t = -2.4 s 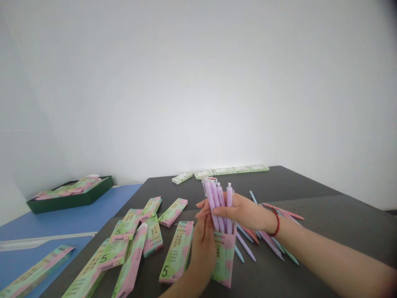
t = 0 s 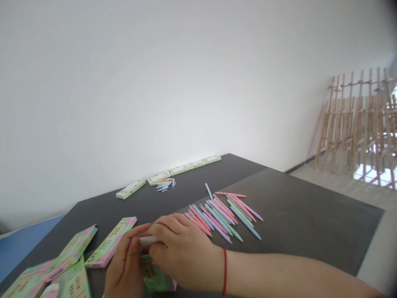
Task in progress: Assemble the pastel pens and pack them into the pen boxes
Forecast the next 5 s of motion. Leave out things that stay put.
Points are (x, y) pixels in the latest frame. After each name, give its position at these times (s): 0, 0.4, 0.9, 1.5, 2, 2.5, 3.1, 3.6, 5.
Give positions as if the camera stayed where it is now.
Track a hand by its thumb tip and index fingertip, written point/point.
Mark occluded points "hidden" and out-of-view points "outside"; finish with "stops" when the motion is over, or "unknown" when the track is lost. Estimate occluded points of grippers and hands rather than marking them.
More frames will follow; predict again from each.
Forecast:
green and pink pen box: (155, 272) (166, 277) (178, 271) (181, 271) (178, 268) (176, 266) (180, 272) (180, 270) (175, 278)
purple pen: hidden hidden hidden hidden hidden hidden (175, 230) (164, 242) hidden
left hand: (143, 237)/(148, 229) (149, 257)/(152, 238) (176, 286)/(171, 251) (174, 285)/(172, 256) (172, 268)/(166, 245) (168, 262)/(161, 243) (174, 270)/(169, 243) (176, 266)/(171, 241) (175, 263)/(176, 232)
right hand: (150, 259)/(153, 252) (163, 256)/(159, 257) (194, 272)/(179, 279) (205, 212)/(203, 213) (216, 214)/(215, 218) (202, 204)/(205, 204) (177, 238)/(178, 239) (163, 238)/(155, 239) (174, 248)/(171, 258)

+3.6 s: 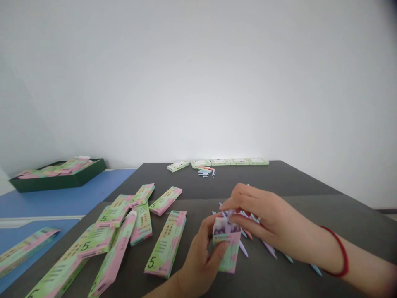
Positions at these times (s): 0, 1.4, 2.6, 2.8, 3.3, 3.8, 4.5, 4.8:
green and pink pen box: (228, 248) (224, 254) (230, 257) (233, 257) (239, 265) (238, 260) (235, 266) (235, 268)
left hand: (223, 243)/(221, 220) (223, 239)/(228, 214) (221, 237)/(222, 224) (222, 239)/(226, 230) (229, 243)/(232, 236) (227, 245)/(230, 231) (225, 236)/(229, 244) (223, 245)/(234, 249)
right hand: (230, 214)/(221, 212) (229, 227)/(223, 233) (248, 224)/(240, 206) (244, 221)/(231, 218) (245, 237)/(228, 222) (244, 233)/(228, 222) (238, 237)/(227, 230) (242, 249)/(231, 232)

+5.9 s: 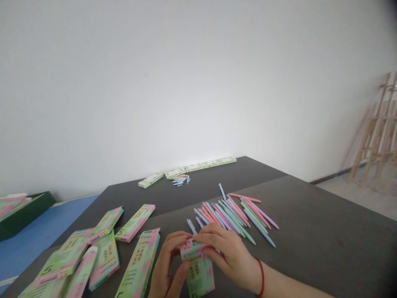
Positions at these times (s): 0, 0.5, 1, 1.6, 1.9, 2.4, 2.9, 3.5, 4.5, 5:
green and pink pen box: (198, 268) (195, 204) (156, 217) (136, 220) stops
bunch of purple pens: hidden hidden hidden hidden hidden (210, 231) (206, 233) (193, 248) (228, 264) (200, 237)
left hand: (183, 258)/(187, 240) (184, 265)/(190, 247) (204, 282)/(207, 261) (201, 284)/(205, 262) (188, 268)/(192, 243) (150, 250)/(156, 233) (191, 246)/(194, 246) (190, 226)/(192, 231) (216, 274)/(233, 262) (206, 241)/(209, 251)
right hand: (204, 249)/(192, 239) (200, 189)/(199, 191) (171, 202)/(167, 207) (142, 207)/(144, 203) (168, 223)/(165, 221) (226, 249)/(222, 245) (216, 236)/(215, 235) (223, 227)/(223, 230) (216, 245)/(225, 252) (253, 206)/(252, 203)

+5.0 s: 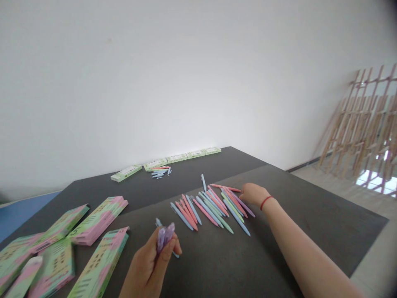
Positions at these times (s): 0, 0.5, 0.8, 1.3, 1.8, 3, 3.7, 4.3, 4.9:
green and pink pen box: (101, 264) (101, 264) (101, 264) (101, 264) (101, 264) (124, 279) (172, 267) (155, 287) outside
bunch of purple pens: (165, 238) (165, 249) (172, 248) (178, 254) (174, 241) (200, 228) (186, 193) (165, 213) (172, 230)
left hand: (173, 241)/(177, 251) (176, 235)/(180, 235) (177, 232)/(181, 228) (179, 239)/(184, 223) (174, 249)/(159, 218) (131, 290)/(142, 269) (177, 291)/(182, 259) (156, 257)/(153, 236) (151, 251)/(169, 247)
right hand: (231, 197)/(232, 194) (220, 196)/(220, 201) (184, 248)/(182, 247) (176, 251)/(165, 242) (174, 258)/(169, 253) (193, 211)/(190, 213) (176, 177)/(173, 177) (151, 206)/(153, 214) (159, 230)/(147, 226)

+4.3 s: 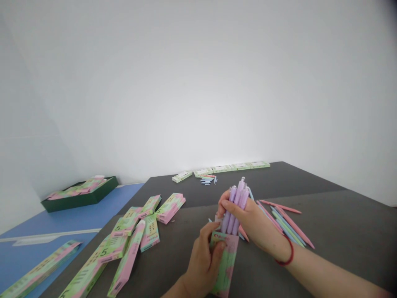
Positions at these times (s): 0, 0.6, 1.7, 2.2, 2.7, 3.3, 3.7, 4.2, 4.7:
green and pink pen box: (225, 263) (222, 265) (211, 264) (194, 254) (201, 263) (205, 258) (205, 256) (206, 249) (204, 247)
bunch of purple pens: (234, 208) (239, 222) (220, 220) hidden hidden hidden hidden hidden hidden
left hand: (219, 244)/(218, 226) (219, 235)/(233, 238) (200, 250)/(217, 241) unknown
right hand: (223, 201)/(223, 207) (226, 220)/(215, 216) (217, 224)/(209, 209) (190, 248)/(191, 243) (206, 231)/(197, 216) (209, 218)/(201, 217) (208, 220)/(201, 219) unknown

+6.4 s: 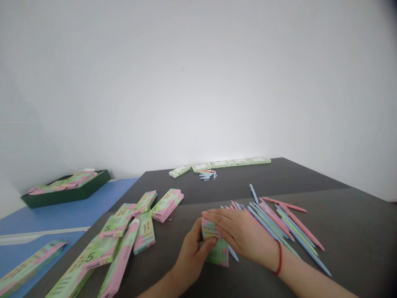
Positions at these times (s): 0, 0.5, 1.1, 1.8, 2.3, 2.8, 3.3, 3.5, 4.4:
green and pink pen box: (216, 243) (215, 243) (172, 225) stops
green and pink pen box: (120, 259) (120, 259) (120, 259) (168, 256) (192, 254) (188, 246) stops
blue pens: (233, 252) (233, 252) (233, 252) (222, 231) (232, 221) (216, 234) (221, 253) (220, 254) (218, 248)
left hand: (214, 237)/(214, 226) (213, 237)/(204, 210) (175, 210)/(174, 204) unknown
right hand: (217, 228)/(199, 216) (216, 227)/(203, 212) (215, 252)/(200, 244) (234, 242)/(229, 242) (241, 229)/(236, 224) (226, 238)/(223, 246) (242, 224)/(238, 223) (239, 226)/(239, 226) (253, 214)/(255, 218)

